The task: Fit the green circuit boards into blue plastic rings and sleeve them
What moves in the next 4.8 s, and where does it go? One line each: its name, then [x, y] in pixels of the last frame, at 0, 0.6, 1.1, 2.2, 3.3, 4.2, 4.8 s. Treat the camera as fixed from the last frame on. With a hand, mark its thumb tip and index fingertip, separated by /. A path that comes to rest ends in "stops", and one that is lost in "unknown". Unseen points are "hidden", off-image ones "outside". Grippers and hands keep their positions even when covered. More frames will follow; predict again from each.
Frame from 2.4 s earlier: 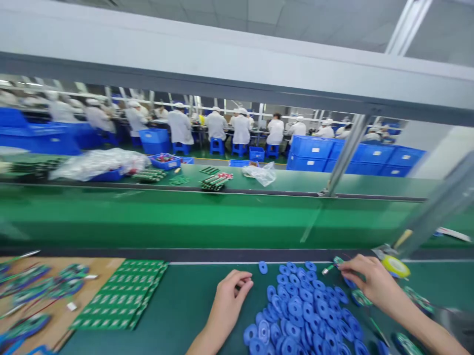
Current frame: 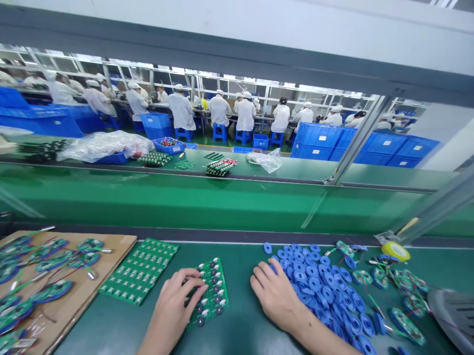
green circuit board panel: [207, 292] [202, 300] [207, 298] [207, 298] [203, 298] [195, 282] [204, 295]
left hand: [205, 287]/[204, 288] [199, 280]/[201, 277] [196, 275]/[200, 282] [196, 265]/[203, 270] [195, 283]/[203, 292] [217, 283]/[222, 286] [198, 290]/[204, 292]
right hand: [260, 282]/[251, 279] [216, 275]/[213, 277] [217, 277]/[213, 280] [213, 255]/[215, 259] [218, 271]/[215, 272] [210, 259]/[212, 287] [221, 287]/[219, 285]

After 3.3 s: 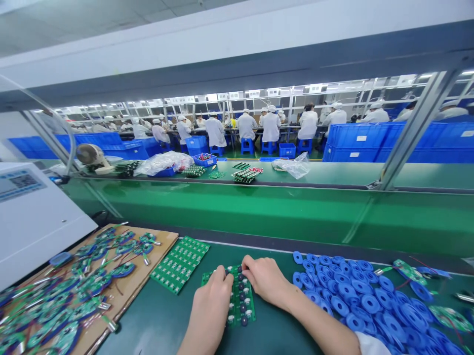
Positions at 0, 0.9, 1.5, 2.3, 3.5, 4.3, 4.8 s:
green circuit board panel: [231, 296] [224, 277] [232, 293] [228, 288] stops
left hand: [225, 280]/[231, 291] [243, 280]/[248, 285] [227, 288]/[233, 291] [224, 277]/[229, 290] [213, 273]/[217, 276] [209, 270]/[214, 278] [210, 278]/[215, 283]
right hand: [246, 272]/[243, 272] [237, 258]/[239, 285] [249, 288]/[247, 286] [254, 239]/[255, 257] [244, 276]/[244, 278] [245, 295]/[242, 294] [252, 271]/[251, 273]

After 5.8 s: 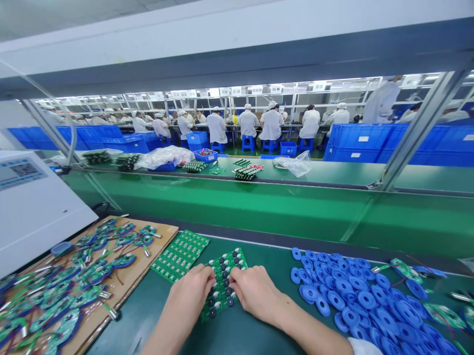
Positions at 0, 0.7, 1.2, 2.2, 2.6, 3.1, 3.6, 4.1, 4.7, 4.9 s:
green circuit board panel: [222, 282] [224, 281] [227, 280] [214, 273] [214, 273] [223, 298] [227, 297] [226, 287] [229, 283] [230, 282]
left hand: [210, 276]/[213, 285] [210, 276]/[213, 291] [210, 275]/[216, 287] [248, 287]/[254, 293] [235, 276]/[241, 283] [222, 266]/[221, 263] [220, 267]/[219, 266] [222, 282]/[220, 287] [213, 286]/[219, 297] [210, 287]/[218, 301]
right hand: [235, 284]/[232, 288] [231, 297]/[230, 297] [236, 298]/[234, 296] [234, 266]/[239, 286] [235, 262]/[238, 282] [233, 304]/[234, 301] [242, 304]/[246, 313] [240, 298]/[238, 307] [249, 267]/[248, 272] [254, 273]/[251, 276]

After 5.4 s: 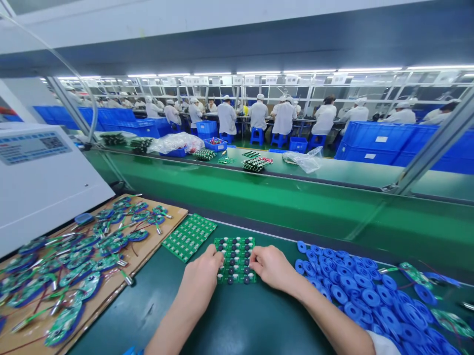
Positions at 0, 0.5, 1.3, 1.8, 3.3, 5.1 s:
green circuit board panel: [235, 260] [236, 260] [234, 255] [235, 250] [241, 264] [241, 264]
left hand: [216, 258]/[221, 269] [215, 265]/[218, 280] [217, 267]/[222, 277] [215, 263]/[221, 274] [235, 282]/[239, 289] [188, 259]/[190, 253]
right hand: [252, 266]/[251, 269] [249, 251]/[255, 262] [260, 238]/[263, 246] [262, 228]/[262, 242] [233, 261]/[233, 285] unknown

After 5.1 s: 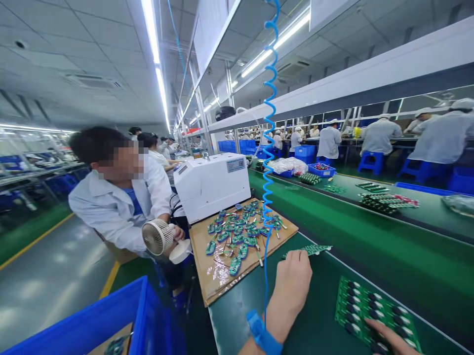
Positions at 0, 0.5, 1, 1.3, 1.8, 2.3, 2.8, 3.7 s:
green circuit board panel: [310, 250] [348, 308] [365, 328] [364, 307] [363, 312] [367, 318] [373, 319] [372, 317]
left hand: [308, 264]/[308, 259] [319, 261]/[321, 269] [334, 272]/[330, 266] [338, 277]/[334, 268] [332, 295]/[330, 287] [348, 300]/[355, 304] [342, 293]/[348, 310] [347, 307]/[355, 320]

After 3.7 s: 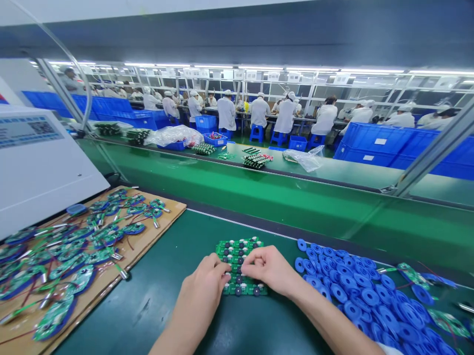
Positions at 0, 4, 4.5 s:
green circuit board panel: [240, 266] [239, 250] [237, 261]
left hand: [224, 272]/[231, 276] [246, 280]/[257, 275] [227, 235]/[233, 236]
right hand: [241, 269]/[245, 273] [238, 257]/[244, 278] [258, 242]/[252, 242]

